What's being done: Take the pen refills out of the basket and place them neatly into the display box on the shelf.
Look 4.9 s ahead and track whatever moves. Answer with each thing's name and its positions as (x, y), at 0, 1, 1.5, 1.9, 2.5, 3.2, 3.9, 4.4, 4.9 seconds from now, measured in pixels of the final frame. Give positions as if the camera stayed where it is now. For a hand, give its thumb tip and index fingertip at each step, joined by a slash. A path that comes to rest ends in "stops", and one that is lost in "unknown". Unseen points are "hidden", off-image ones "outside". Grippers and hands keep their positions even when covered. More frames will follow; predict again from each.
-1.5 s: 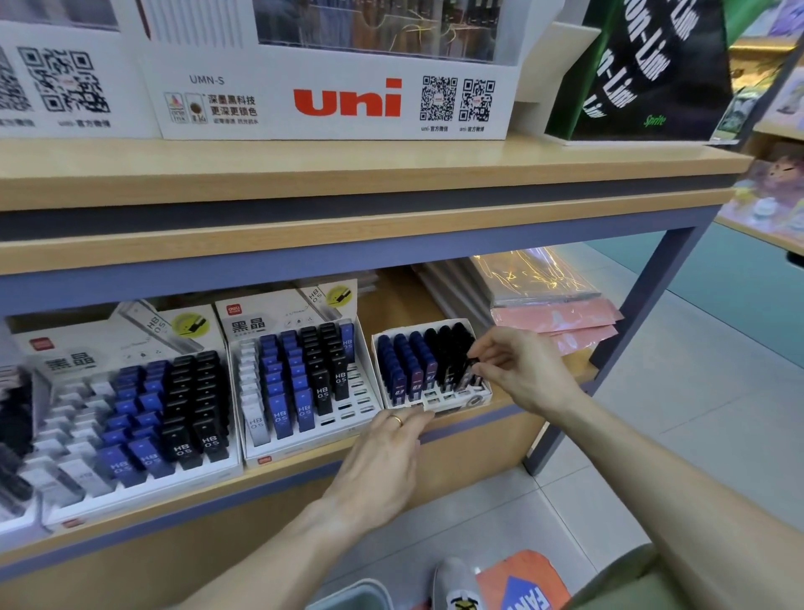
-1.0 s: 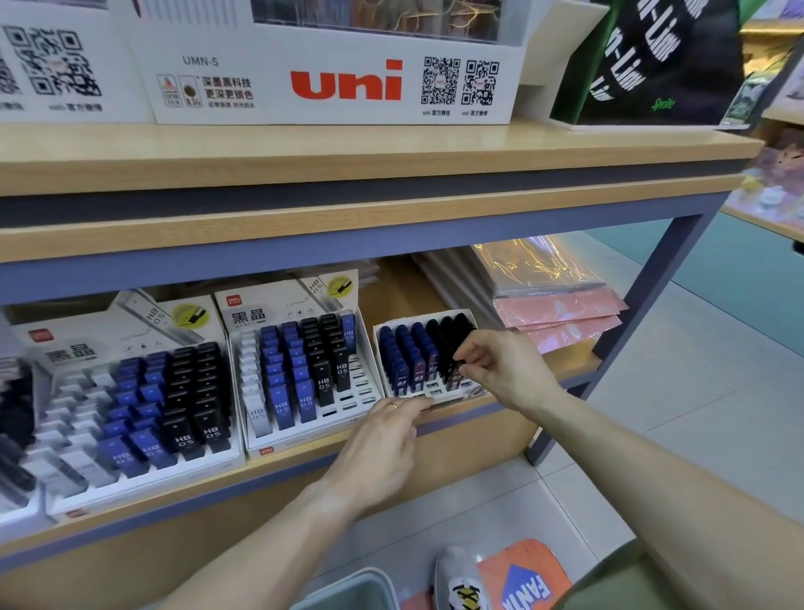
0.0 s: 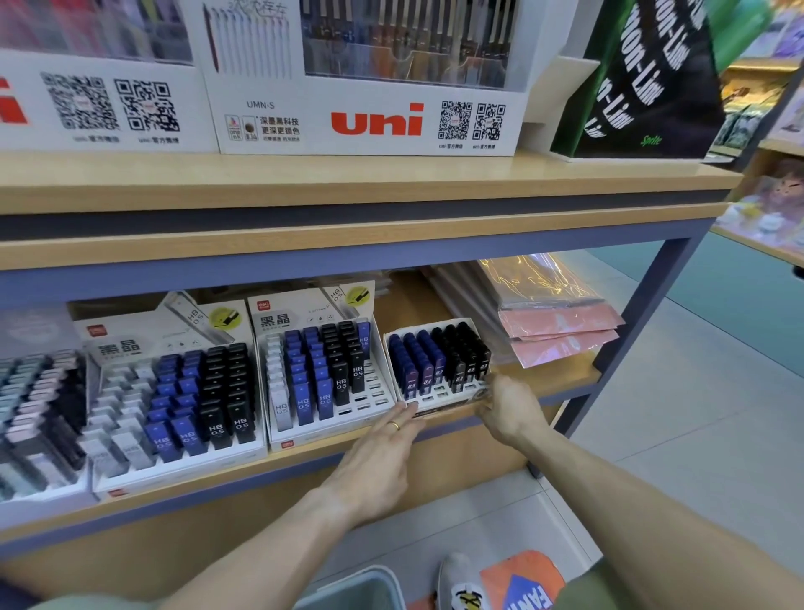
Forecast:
left hand: (393, 442)/(425, 401) outside outside outside outside outside outside outside outside
right hand: (485, 406)/(489, 397) outside outside outside outside outside outside outside outside

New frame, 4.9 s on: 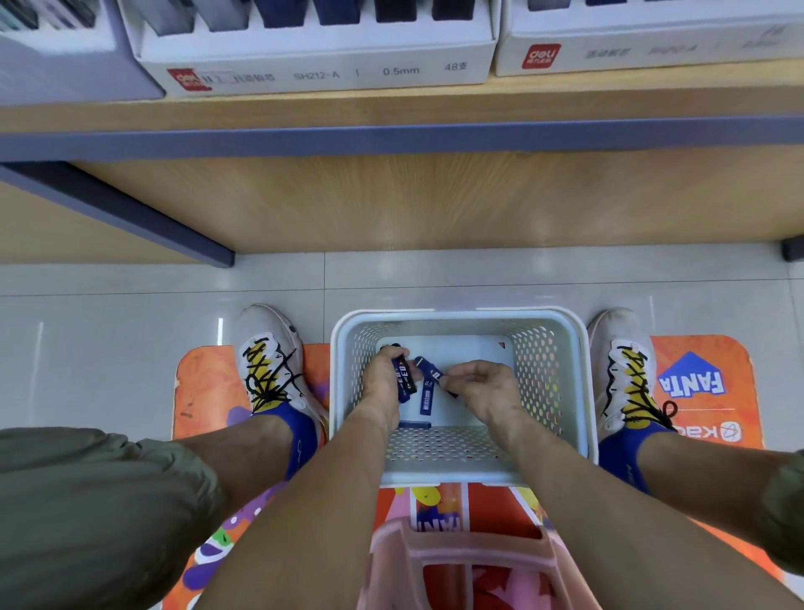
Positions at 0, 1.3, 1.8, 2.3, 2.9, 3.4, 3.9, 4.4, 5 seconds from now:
bunch of blue and black refill cases: (402, 375) (407, 377) (405, 373) (426, 376) (422, 370) (445, 389) (475, 381) hidden hidden
left hand: (406, 354)/(412, 358) (417, 350)/(418, 354) (413, 352)/(416, 347) (432, 352)/(430, 353) (437, 344)/(431, 344) (452, 353)/(464, 360) (497, 348)/(499, 363) unknown
right hand: (440, 382)/(448, 377) (433, 403)/(435, 402) (412, 433)/(423, 424) (447, 415)/(454, 410) (486, 363)/(479, 345) (453, 371)/(454, 355) (458, 452)/(462, 302) unknown

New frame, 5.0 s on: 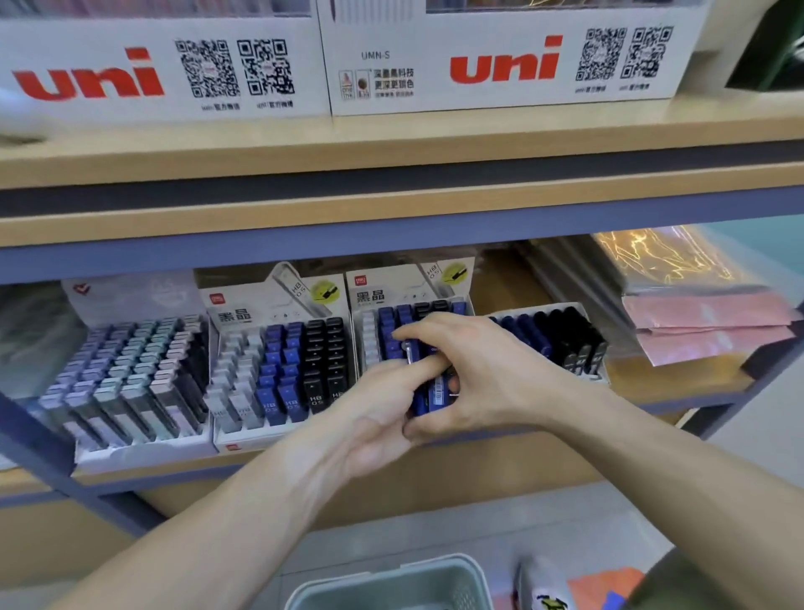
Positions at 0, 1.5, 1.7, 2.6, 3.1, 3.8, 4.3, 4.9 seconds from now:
bunch of blue and black refill cases: (427, 384) (381, 401) (379, 402) (479, 399) (486, 400) (488, 401) (493, 401) (495, 401)
blue refill case: hidden (469, 344) (485, 322) (547, 354) (550, 356) (547, 358) hidden hidden
left hand: (453, 359)/(469, 366) (391, 396)/(409, 387) (395, 394)/(407, 390) (498, 396)/(503, 388) (506, 396)/(511, 392) (509, 398)/(514, 392) (523, 396)/(528, 386) (528, 394)/(529, 390)
right hand: (408, 428)/(390, 327) (476, 325)/(479, 309) (494, 307)/(495, 293) (556, 353)/(547, 342) (562, 354)/(555, 344) (554, 363)/(549, 349) (520, 370)/(516, 354) (529, 373)/(526, 356)

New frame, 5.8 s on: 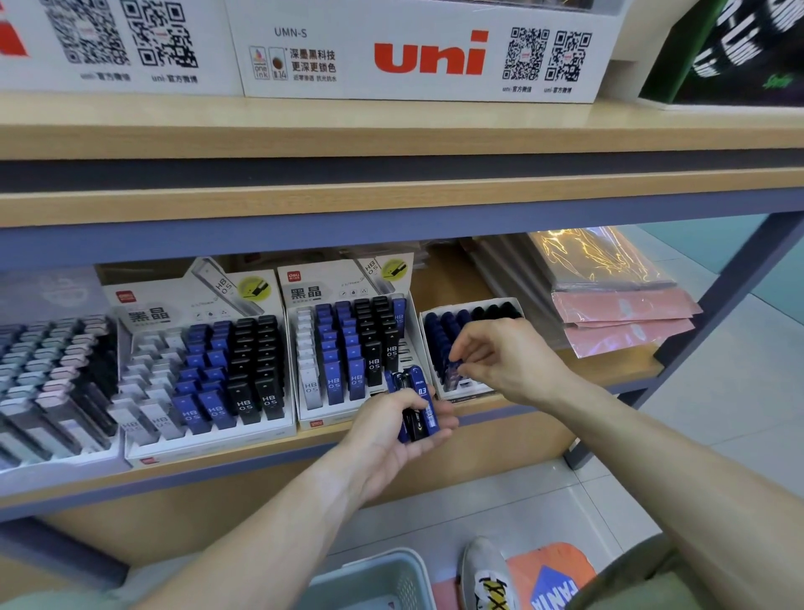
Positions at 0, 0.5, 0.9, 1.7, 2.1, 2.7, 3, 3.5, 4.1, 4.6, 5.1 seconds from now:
bunch of blue and black refill cases: (412, 404) (420, 402) (426, 402) (422, 406) (427, 404) (423, 397) (424, 398) (422, 396) (429, 406) (436, 405) (445, 404)
blue refill case: hidden hidden (460, 391) (471, 366) (469, 367) hidden hidden hidden (471, 367) stops
black refill case: hidden hidden hidden hidden hidden (457, 393) (469, 386) (471, 383) (531, 346) (523, 355) (521, 358)
black refill case: hidden hidden hidden hidden hidden hidden hidden hidden (439, 402) (449, 398) (463, 396)
left hand: (427, 406)/(439, 394) (443, 398)/(451, 393) (456, 398)/(466, 390) (434, 408)/(454, 400) (450, 402)/(462, 392) (470, 403)/(471, 397) (464, 403)/(471, 393) (464, 403)/(467, 393) (442, 399)/(468, 401) (454, 393)/(468, 391) (467, 393)/(482, 391)
right hand: (462, 369)/(453, 361) (467, 348)/(460, 336) (465, 372)/(460, 353) (481, 364)/(476, 351) (477, 369)/(473, 355) (463, 384)/(464, 370) (478, 369)/(473, 351) (479, 362)/(471, 344) (543, 337)/(538, 324) (534, 360)/(522, 351) (515, 332)/(520, 315)

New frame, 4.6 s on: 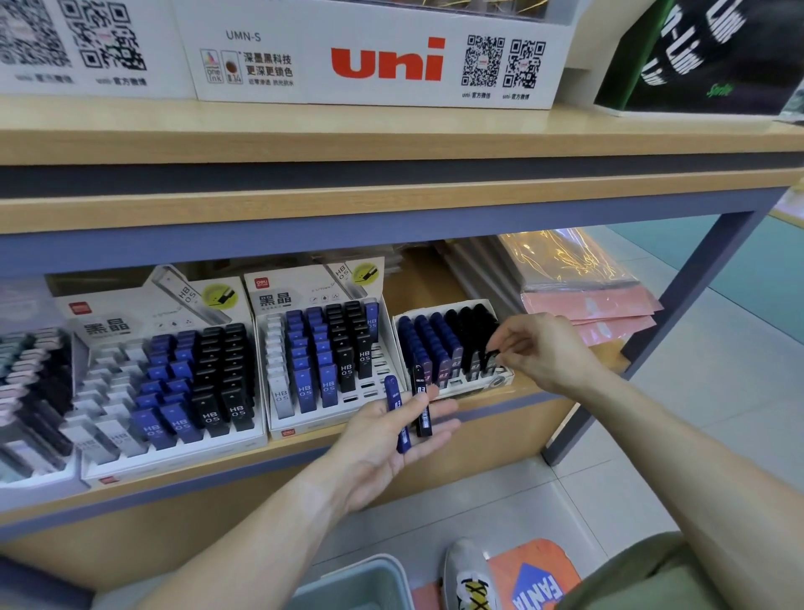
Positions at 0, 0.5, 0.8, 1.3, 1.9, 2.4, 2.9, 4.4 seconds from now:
black refill case: (421, 401) (434, 399) (449, 400) (510, 353) (508, 356) hidden hidden (507, 348)
blue refill case: hidden hidden hidden (404, 406) (410, 409) (439, 396) (467, 365) (460, 367)
left hand: (426, 396)/(440, 393) (438, 396)/(454, 393) (450, 399)/(468, 401) (433, 393)/(454, 407) (418, 403)/(417, 407) (438, 406)/(448, 390) (440, 415)/(441, 381) (393, 430)/(418, 389)
right hand: (505, 360)/(493, 352) (484, 334)/(489, 316) (466, 372)/(462, 358) (528, 344)/(518, 336) (521, 350)/(515, 341) (460, 370)/(458, 356) (479, 361)/(470, 348) (479, 386)/(496, 376)

